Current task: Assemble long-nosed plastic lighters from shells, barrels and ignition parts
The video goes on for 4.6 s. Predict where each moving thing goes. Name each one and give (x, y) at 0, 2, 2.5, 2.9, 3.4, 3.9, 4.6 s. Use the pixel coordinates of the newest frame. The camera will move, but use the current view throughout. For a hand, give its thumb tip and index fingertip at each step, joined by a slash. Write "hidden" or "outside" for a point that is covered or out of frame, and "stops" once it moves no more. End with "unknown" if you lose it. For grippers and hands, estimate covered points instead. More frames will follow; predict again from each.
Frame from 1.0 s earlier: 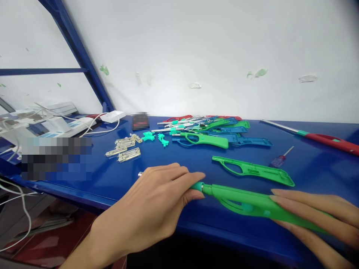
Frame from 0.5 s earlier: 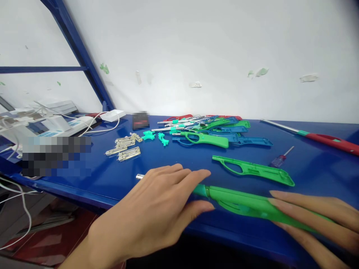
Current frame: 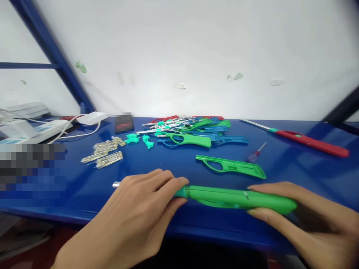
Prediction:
green long-nosed lighter with metal barrel: (216, 197) (212, 196) (227, 193) (222, 196) (220, 198) (217, 198) (207, 189)

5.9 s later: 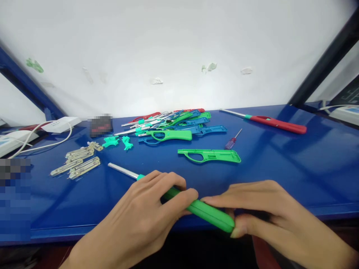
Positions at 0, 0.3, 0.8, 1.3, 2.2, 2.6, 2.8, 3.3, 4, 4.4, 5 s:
green long-nosed lighter with metal barrel: (173, 196) (176, 202) (179, 205) (177, 204) (176, 209) (177, 214) (176, 216) (176, 216) (177, 218) (180, 217) (180, 215)
left hand: (175, 195)/(195, 198) (193, 203)/(193, 210) (197, 210)/(199, 213) (195, 206)/(198, 208) (209, 222)/(211, 193) (202, 224)/(223, 203) (198, 227)/(222, 213) (203, 233)/(224, 216) (206, 237)/(229, 222) (211, 236)/(228, 214) (221, 242)/(224, 205)
right hand: (217, 226)/(195, 203) (218, 236)/(200, 212) (223, 239)/(216, 229) (218, 231)/(207, 218) (222, 210)/(217, 221) (224, 220)/(221, 222) (226, 223)/(232, 230) (228, 225)/(219, 224) (226, 223)/(233, 238) (229, 226)/(237, 237) (230, 211)/(248, 228)

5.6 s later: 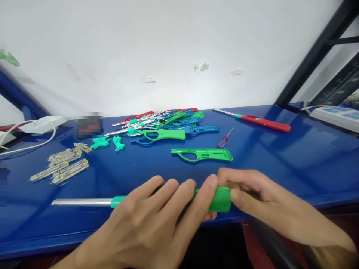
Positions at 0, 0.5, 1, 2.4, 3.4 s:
green long-nosed lighter with metal barrel: (165, 201) (174, 190) (187, 196) (169, 205) (185, 194)
left hand: (205, 211)/(212, 179) (170, 203)/(172, 163) (175, 202)/(178, 189) (179, 205)/(178, 190) (144, 198)/(160, 189)

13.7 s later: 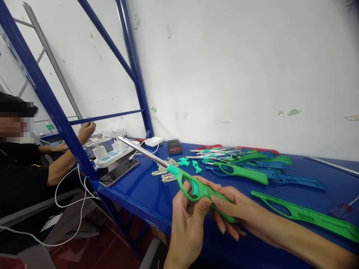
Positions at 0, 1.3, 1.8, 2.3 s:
green long-nosed lighter with metal barrel: (194, 187) (202, 170) (206, 162) (206, 161)
left hand: (212, 191)/(206, 183) (202, 169)/(205, 164) (211, 168)/(216, 162) (213, 166)/(215, 161)
right hand: (208, 196)/(218, 227) (214, 186)/(193, 184) unknown

